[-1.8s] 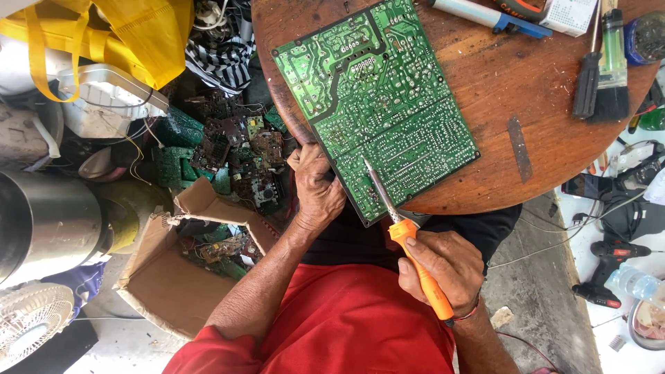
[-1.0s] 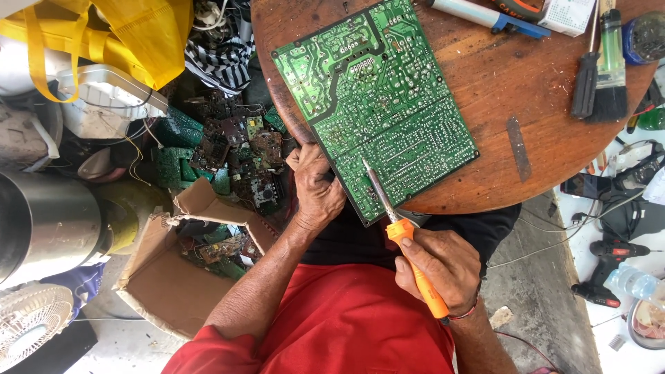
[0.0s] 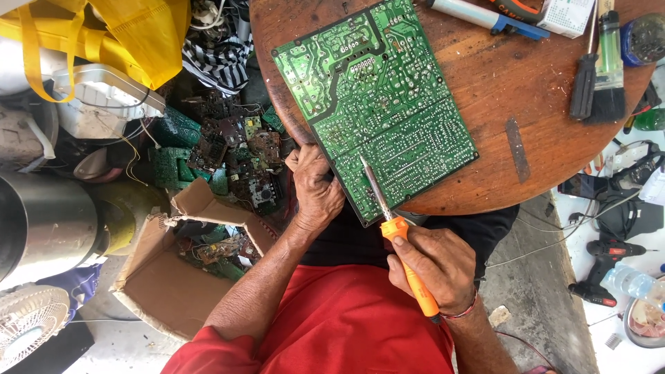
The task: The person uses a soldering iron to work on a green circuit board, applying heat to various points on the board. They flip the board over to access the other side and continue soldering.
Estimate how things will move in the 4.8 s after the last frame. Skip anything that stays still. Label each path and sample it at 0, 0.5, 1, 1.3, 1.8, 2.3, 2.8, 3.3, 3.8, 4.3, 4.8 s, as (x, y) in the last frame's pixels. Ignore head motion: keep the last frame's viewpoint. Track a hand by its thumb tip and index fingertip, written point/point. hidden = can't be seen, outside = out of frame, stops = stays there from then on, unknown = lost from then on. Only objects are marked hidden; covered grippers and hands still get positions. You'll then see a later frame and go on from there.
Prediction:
left hand: (341, 157)/(335, 178) (336, 155)/(338, 174) (343, 159)/(347, 164) (335, 162)/(343, 167) (335, 162)/(342, 169) (338, 159)/(345, 168) (337, 156)/(342, 166) (336, 156)/(343, 162) (342, 157)/(345, 163) (342, 156)/(343, 168) (335, 155)/(337, 168)

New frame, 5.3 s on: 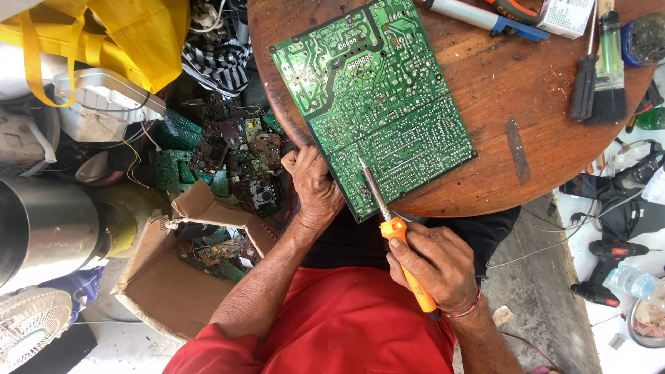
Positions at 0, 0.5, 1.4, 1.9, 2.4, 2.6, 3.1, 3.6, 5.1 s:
orange-handled soldering iron: (396, 235) (395, 235) (393, 230) (393, 229) (394, 232) (393, 231) (393, 230) (395, 232) (408, 220)

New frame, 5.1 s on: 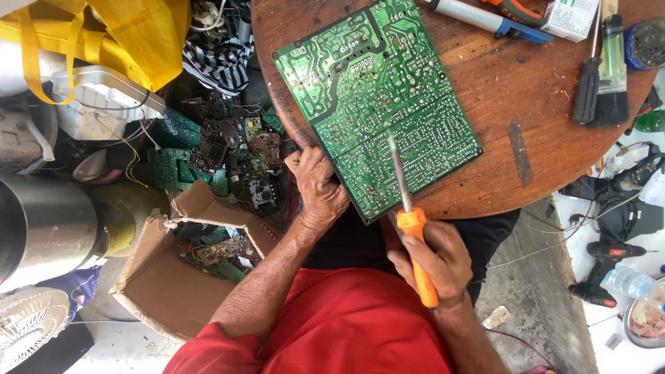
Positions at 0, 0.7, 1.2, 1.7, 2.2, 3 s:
orange-handled soldering iron: (412, 222) (393, 190) (402, 194) (408, 192) (409, 193) (425, 234)
left hand: (348, 162)/(341, 173) (358, 167)/(347, 176) (358, 163)/(345, 175) (356, 162)/(348, 176) (361, 163)/(352, 175) (342, 162)/(344, 181)
right hand: (392, 254)/(407, 242) (379, 222)/(380, 208) (390, 225)/(390, 214) (399, 224)/(402, 215) (400, 224)/(401, 214) (423, 256)/(430, 240)

